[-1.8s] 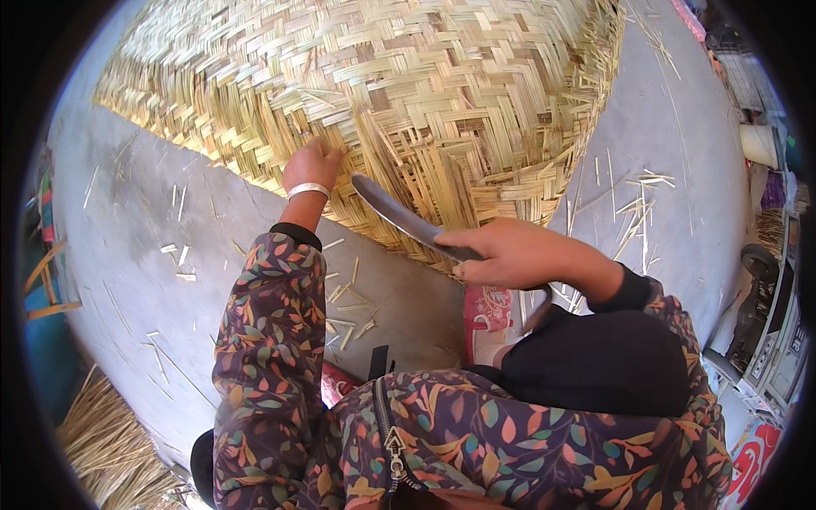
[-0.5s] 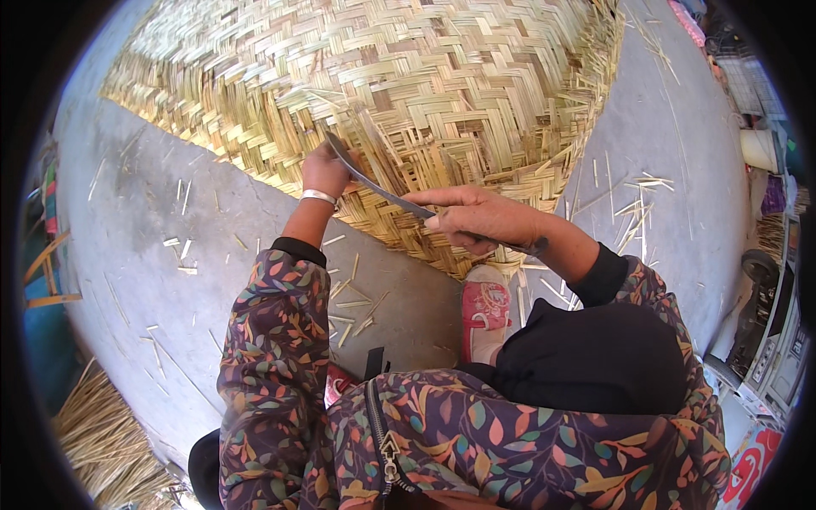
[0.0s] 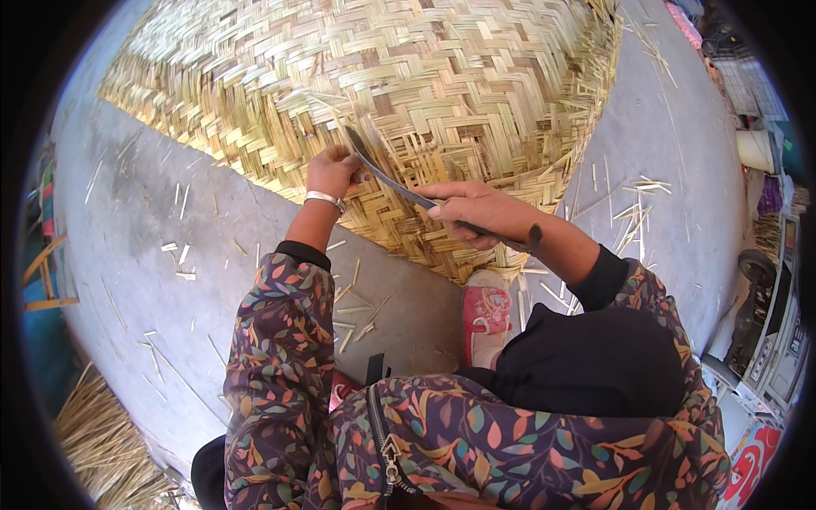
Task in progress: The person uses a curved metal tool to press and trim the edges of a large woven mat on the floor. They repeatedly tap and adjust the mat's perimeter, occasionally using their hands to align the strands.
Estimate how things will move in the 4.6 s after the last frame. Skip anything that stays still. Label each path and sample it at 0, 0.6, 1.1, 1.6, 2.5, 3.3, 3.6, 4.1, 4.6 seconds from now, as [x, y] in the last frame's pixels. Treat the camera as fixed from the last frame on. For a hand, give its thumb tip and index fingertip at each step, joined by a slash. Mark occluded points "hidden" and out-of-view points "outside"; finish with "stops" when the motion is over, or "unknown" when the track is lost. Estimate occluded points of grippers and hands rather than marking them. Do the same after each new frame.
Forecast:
curved metal blade tool: [422, 201] [399, 189] [398, 186] [441, 254] [425, 221] [412, 189] [410, 189] [427, 201] [490, 215]
left hand: [358, 154]/[356, 157] [350, 137]/[351, 153] [359, 146]/[356, 156] [358, 150]/[348, 147] [370, 160]/[368, 171] [371, 162]/[374, 170] [369, 151]/[372, 162] [375, 173]/[360, 177] [379, 155]/[382, 153]
right hand: [434, 213]/[415, 199] [411, 220]/[412, 200] [408, 215]/[406, 193] [502, 288]/[462, 260] [451, 238]/[420, 222] [425, 222]/[419, 192] [425, 221]/[419, 192] [446, 243]/[443, 221] [533, 243]/[486, 214]

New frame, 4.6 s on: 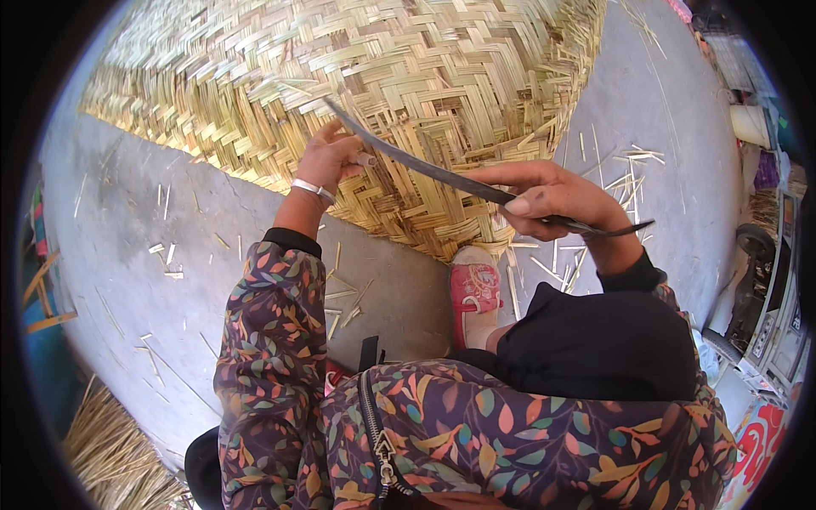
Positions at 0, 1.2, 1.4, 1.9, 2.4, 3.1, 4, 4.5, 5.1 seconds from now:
curved metal blade tool: [465, 185] [403, 181] [404, 184] [400, 175] [398, 167] [478, 174] [444, 206] [426, 192] [420, 186]
left hand: [354, 136]/[358, 133] [357, 131]/[358, 146] [367, 155]/[369, 165] [371, 164]/[374, 170] [366, 138]/[357, 155] [361, 129]/[345, 140] [385, 156]/[381, 167] [378, 152]/[382, 164] [385, 149]/[382, 168]
right hand: [513, 212]/[461, 184] [417, 220]/[412, 189] [419, 218]/[418, 195] [412, 209]/[403, 178] [411, 204]/[398, 169] [518, 226]/[489, 182] [476, 242]/[450, 219] [448, 232]/[436, 202] [434, 220]/[419, 184]

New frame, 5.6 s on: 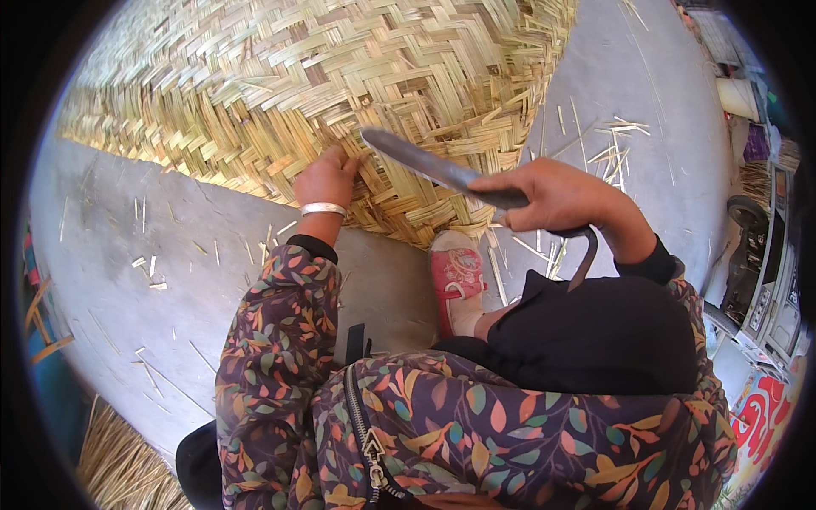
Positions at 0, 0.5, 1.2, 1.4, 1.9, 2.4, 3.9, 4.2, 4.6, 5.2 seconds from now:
curved metal blade tool: [462, 178] [434, 201] [408, 175] [407, 172] [421, 173] [473, 170] [434, 183] [434, 182] [438, 180] [486, 201]
left hand: [359, 157]/[339, 167] [385, 157]/[378, 169] [373, 155]/[372, 166] [382, 162]/[373, 177] [387, 171]/[360, 184] [394, 157]/[392, 148] [415, 173]/[411, 190] [406, 157]/[402, 174] [414, 181]/[386, 186] [381, 178]/[369, 187]
right hand: [507, 220]/[471, 188] [488, 236]/[445, 209] [427, 212]/[414, 177] [425, 210]/[414, 177] [446, 213]/[426, 179] [519, 206]/[483, 175] [451, 223]/[435, 185] [450, 224]/[434, 186] [461, 224]/[440, 187] [537, 221]/[501, 207]

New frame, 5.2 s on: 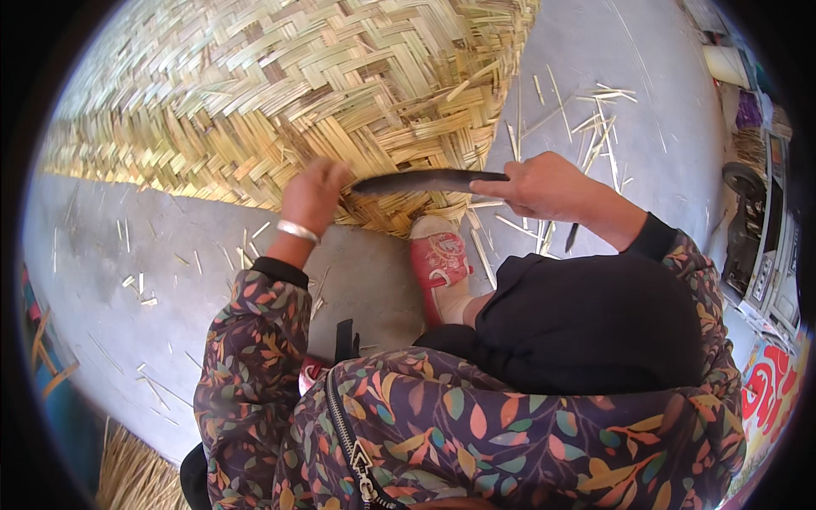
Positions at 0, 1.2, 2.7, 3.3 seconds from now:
curved metal blade tool: [462, 181] [246, 106] [576, 80] [474, 15]
left hand: [350, 168]/[340, 179] [191, 158]/[187, 161] [321, 124]/[320, 86] [393, 114]/[389, 69]
right hand: [518, 198]/[478, 186] [284, 89]/[258, 102] [560, 86]/[579, 75] [466, 48]/[478, 18]

